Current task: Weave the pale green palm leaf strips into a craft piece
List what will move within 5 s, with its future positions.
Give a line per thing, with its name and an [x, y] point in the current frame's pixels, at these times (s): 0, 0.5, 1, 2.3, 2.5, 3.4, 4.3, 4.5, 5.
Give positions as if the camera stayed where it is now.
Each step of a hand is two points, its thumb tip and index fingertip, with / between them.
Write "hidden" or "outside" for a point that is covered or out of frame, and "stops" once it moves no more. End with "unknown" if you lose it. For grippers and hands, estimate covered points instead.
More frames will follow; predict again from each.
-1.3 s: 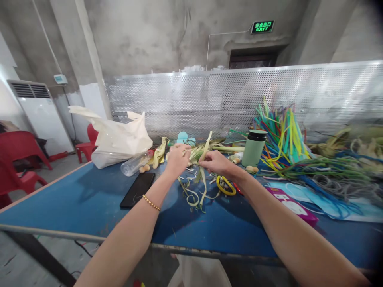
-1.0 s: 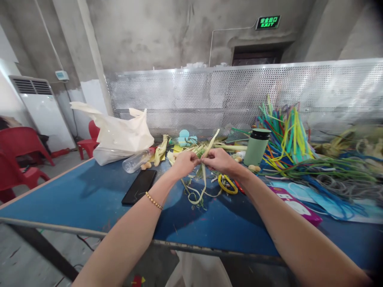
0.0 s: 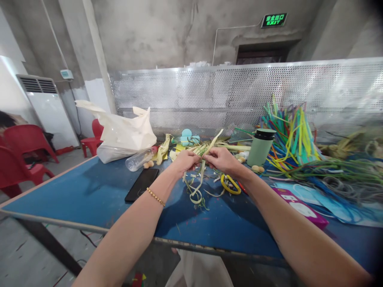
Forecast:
left hand: [202, 158]/[201, 162] [202, 163]/[206, 161] [208, 159]/[206, 162] [208, 159]/[204, 162] [204, 154]/[203, 155] [206, 160]/[208, 160] [204, 156]/[203, 155] [204, 154]/[203, 154] [203, 153]/[201, 152]
right hand: [203, 157]/[209, 163] [208, 149]/[213, 155] [206, 152]/[211, 157] [210, 149]/[213, 154] [212, 148]/[216, 156] unknown

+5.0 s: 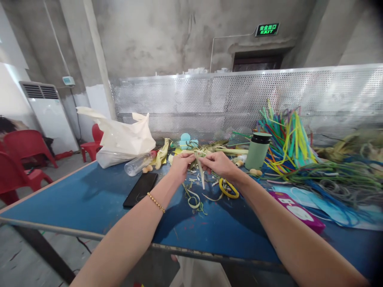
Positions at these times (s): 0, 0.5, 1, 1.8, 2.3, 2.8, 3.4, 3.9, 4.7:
pale green palm leaf strip weaving: [197, 158] [196, 156] [198, 154] [204, 167] [205, 163] [200, 160] stops
left hand: [201, 157]/[198, 156] [199, 156]/[195, 154] [202, 157]/[199, 154] [207, 171]/[205, 172] [206, 171]/[207, 169] [201, 164]/[203, 162] [203, 158]/[204, 159] [204, 157]/[205, 158] [200, 158]/[202, 160]
right hand: [199, 159]/[203, 168] [201, 160]/[196, 155] [198, 156]/[197, 160] [201, 162]/[202, 165] [206, 150]/[206, 150] [202, 156]/[203, 157] stops

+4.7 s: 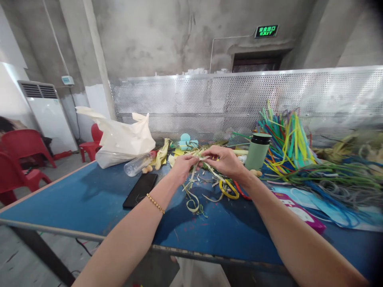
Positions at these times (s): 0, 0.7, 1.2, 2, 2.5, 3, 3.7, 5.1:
pale green palm leaf strip weaving: [199, 159] [191, 163] [197, 156] [201, 155] [203, 155] [202, 156] [202, 159] [199, 160]
left hand: [200, 159]/[202, 160] [197, 160]/[193, 159] [198, 159]/[196, 160] [202, 159]/[202, 159] [205, 158]/[203, 160] [204, 160]/[200, 161] [201, 162]/[200, 163] [197, 163]/[195, 163]
right hand: [204, 158]/[201, 157] [194, 167]/[193, 167] [198, 158]/[199, 161] [202, 156]/[202, 158] [203, 156]/[205, 159] [203, 156]/[202, 157] [209, 158]/[201, 158] [210, 157]/[208, 158]

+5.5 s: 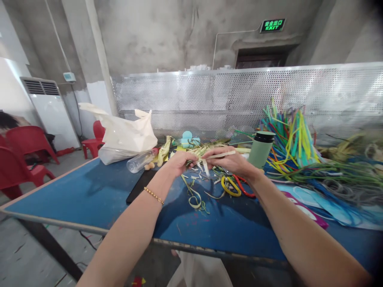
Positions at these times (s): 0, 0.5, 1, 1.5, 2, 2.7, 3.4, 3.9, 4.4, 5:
left hand: [197, 160]/[196, 159] [197, 159]/[195, 158] [201, 165]/[198, 167] [204, 165]/[199, 167] [206, 163]/[201, 165] [205, 166]/[200, 165] [202, 166]/[198, 166] [200, 165]/[195, 165] [202, 164]/[199, 164] [205, 169]/[201, 169]
right hand: [206, 161]/[200, 157] [203, 158]/[200, 157] [202, 155]/[203, 159] [201, 155]/[206, 161] [201, 155]/[205, 161] [201, 156]/[203, 161] [210, 163]/[212, 165] [211, 159]/[212, 162] [219, 158]/[215, 159] [213, 169]/[212, 172]

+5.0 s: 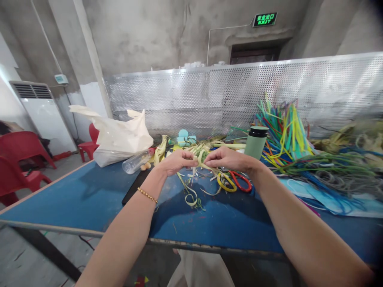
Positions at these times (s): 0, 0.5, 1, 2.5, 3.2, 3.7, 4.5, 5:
right hand: [208, 166]/[207, 170] [205, 161]/[201, 160] [204, 157]/[205, 160] [199, 155]/[204, 160] [202, 163]/[198, 160] [200, 165]/[197, 165] [203, 155]/[200, 154] [199, 161]/[201, 164]

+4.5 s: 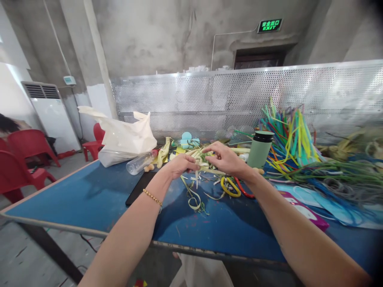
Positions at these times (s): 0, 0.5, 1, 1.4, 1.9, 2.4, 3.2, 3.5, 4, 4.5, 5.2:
left hand: [203, 170]/[195, 170] [203, 172]/[198, 172] [203, 173]/[200, 174] [203, 173]/[200, 173] [201, 157]/[196, 160] [207, 166]/[200, 168] [209, 173]/[203, 174] [207, 176]/[202, 176] [202, 170]/[199, 170] [203, 173]/[198, 174] [203, 173]/[198, 175]
right hand: [207, 159]/[204, 158] [203, 164]/[205, 168] [204, 166]/[205, 170] [203, 164]/[204, 167] [199, 159]/[212, 168] [206, 152]/[212, 163] [206, 156]/[209, 160] [205, 154]/[207, 159] [204, 161]/[206, 165] [204, 165]/[205, 168] [202, 167]/[205, 171]

